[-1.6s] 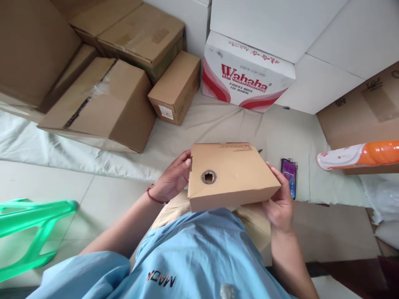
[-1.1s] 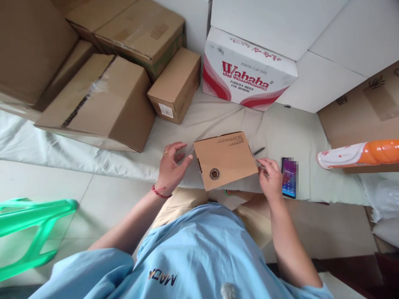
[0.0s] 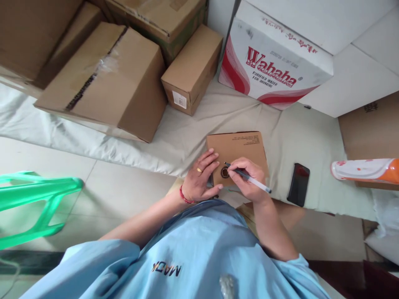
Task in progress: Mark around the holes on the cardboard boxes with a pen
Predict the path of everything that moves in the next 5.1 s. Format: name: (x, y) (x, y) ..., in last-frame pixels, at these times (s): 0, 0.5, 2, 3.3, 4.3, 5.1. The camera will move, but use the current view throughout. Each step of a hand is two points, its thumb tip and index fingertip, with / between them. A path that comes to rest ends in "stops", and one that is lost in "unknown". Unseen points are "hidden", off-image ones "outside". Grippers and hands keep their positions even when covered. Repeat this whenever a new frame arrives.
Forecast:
black and white pen: (249, 179) (250, 172) (245, 170) (248, 173) (249, 173) (244, 176)

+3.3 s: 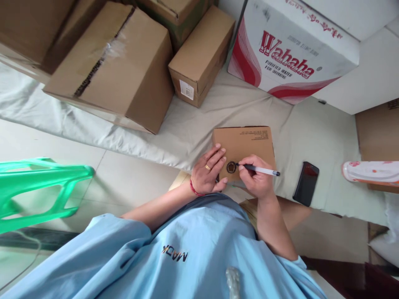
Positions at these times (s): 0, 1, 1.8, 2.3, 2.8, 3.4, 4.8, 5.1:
black and white pen: (257, 169) (260, 170) (255, 173) (254, 173) (256, 174) (301, 181) (283, 177) (283, 177)
black smartphone: (306, 184) (306, 184) (306, 184) (306, 184) (306, 184) (306, 184) (298, 196) (267, 187)
right hand: (241, 165)/(240, 168) (244, 168)/(242, 171) (236, 169)/(235, 171) (237, 171)/(235, 173) (238, 172)/(237, 176) (295, 172)/(293, 166) (284, 197)/(299, 197) (247, 193)/(270, 183)

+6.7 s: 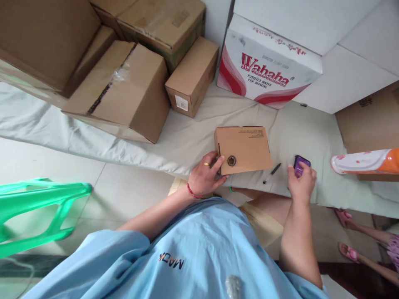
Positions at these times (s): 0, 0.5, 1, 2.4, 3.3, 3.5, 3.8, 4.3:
flat brown box with round hole: (244, 150) (242, 158) (251, 133) (158, 114) (221, 154) (209, 137) (215, 138) (250, 158)
left hand: (227, 176)/(224, 156) (218, 174)/(218, 157) (210, 173)/(208, 155) (177, 167)/(146, 162) (202, 157)/(179, 130) (205, 167)/(169, 144) (226, 178)/(227, 172) (197, 137)/(194, 123)
right hand: (287, 164)/(295, 161) (266, 162)/(264, 159) (267, 150)/(270, 149) (198, 163)/(193, 151) (271, 176)/(270, 172) (268, 175)/(271, 169) (265, 175)/(267, 169) (271, 177)/(267, 168)

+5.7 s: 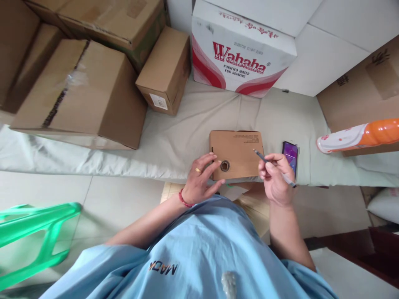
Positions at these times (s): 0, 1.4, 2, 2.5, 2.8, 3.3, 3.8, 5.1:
black and white pen: (274, 167) (245, 165) (249, 164) (248, 164) (249, 166) (247, 168) (247, 167) (264, 154)
left hand: (223, 180)/(222, 162) (229, 183)/(224, 145) (229, 183)/(224, 145) (229, 184)/(223, 146) (229, 183)/(223, 146) (229, 184)/(224, 146) (229, 183)/(223, 146) (206, 157)/(209, 148)
right hand: (267, 164)/(266, 161) (228, 165)/(226, 164) (233, 161)/(232, 163) (234, 162)/(232, 163) (235, 165)/(233, 169) (230, 168)/(228, 170) (231, 167)/(229, 172) (270, 164)/(274, 150)

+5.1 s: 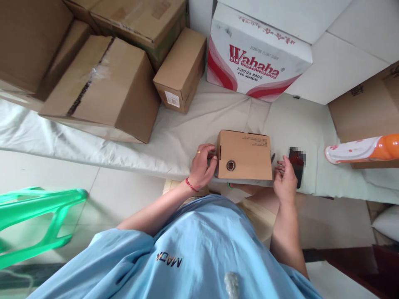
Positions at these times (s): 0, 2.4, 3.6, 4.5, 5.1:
flat brown box with round hole: (244, 155) (244, 167) (241, 156) (241, 156) (246, 150)
black smartphone: (297, 166) (297, 166) (297, 166) (295, 170) (260, 174)
right hand: (276, 169)/(281, 156) (279, 173)/(271, 161) (300, 175)/(303, 172) (282, 176)/(301, 177) (247, 189)/(270, 175)

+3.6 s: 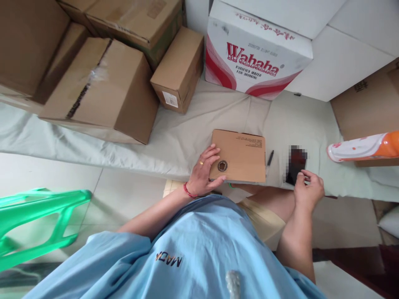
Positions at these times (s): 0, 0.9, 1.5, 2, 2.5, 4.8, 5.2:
flat brown box with round hole: (239, 156) (239, 156) (244, 149) (246, 148) (246, 151) (351, 109) (352, 108)
black smartphone: (296, 164) (297, 169) (259, 174) (239, 176) (299, 168) stops
left hand: (225, 178)/(221, 159) (230, 183)/(228, 161) (233, 181)/(226, 145) (230, 172)/(227, 145) (232, 175)/(229, 147) (222, 161)/(222, 153) (191, 97)/(156, 68)
right hand: (301, 173)/(304, 170) (284, 175)/(303, 176) (247, 188)/(270, 174) (227, 190)/(251, 174) (283, 173)/(305, 172) (330, 114)/(333, 115) (291, 172)/(292, 171)

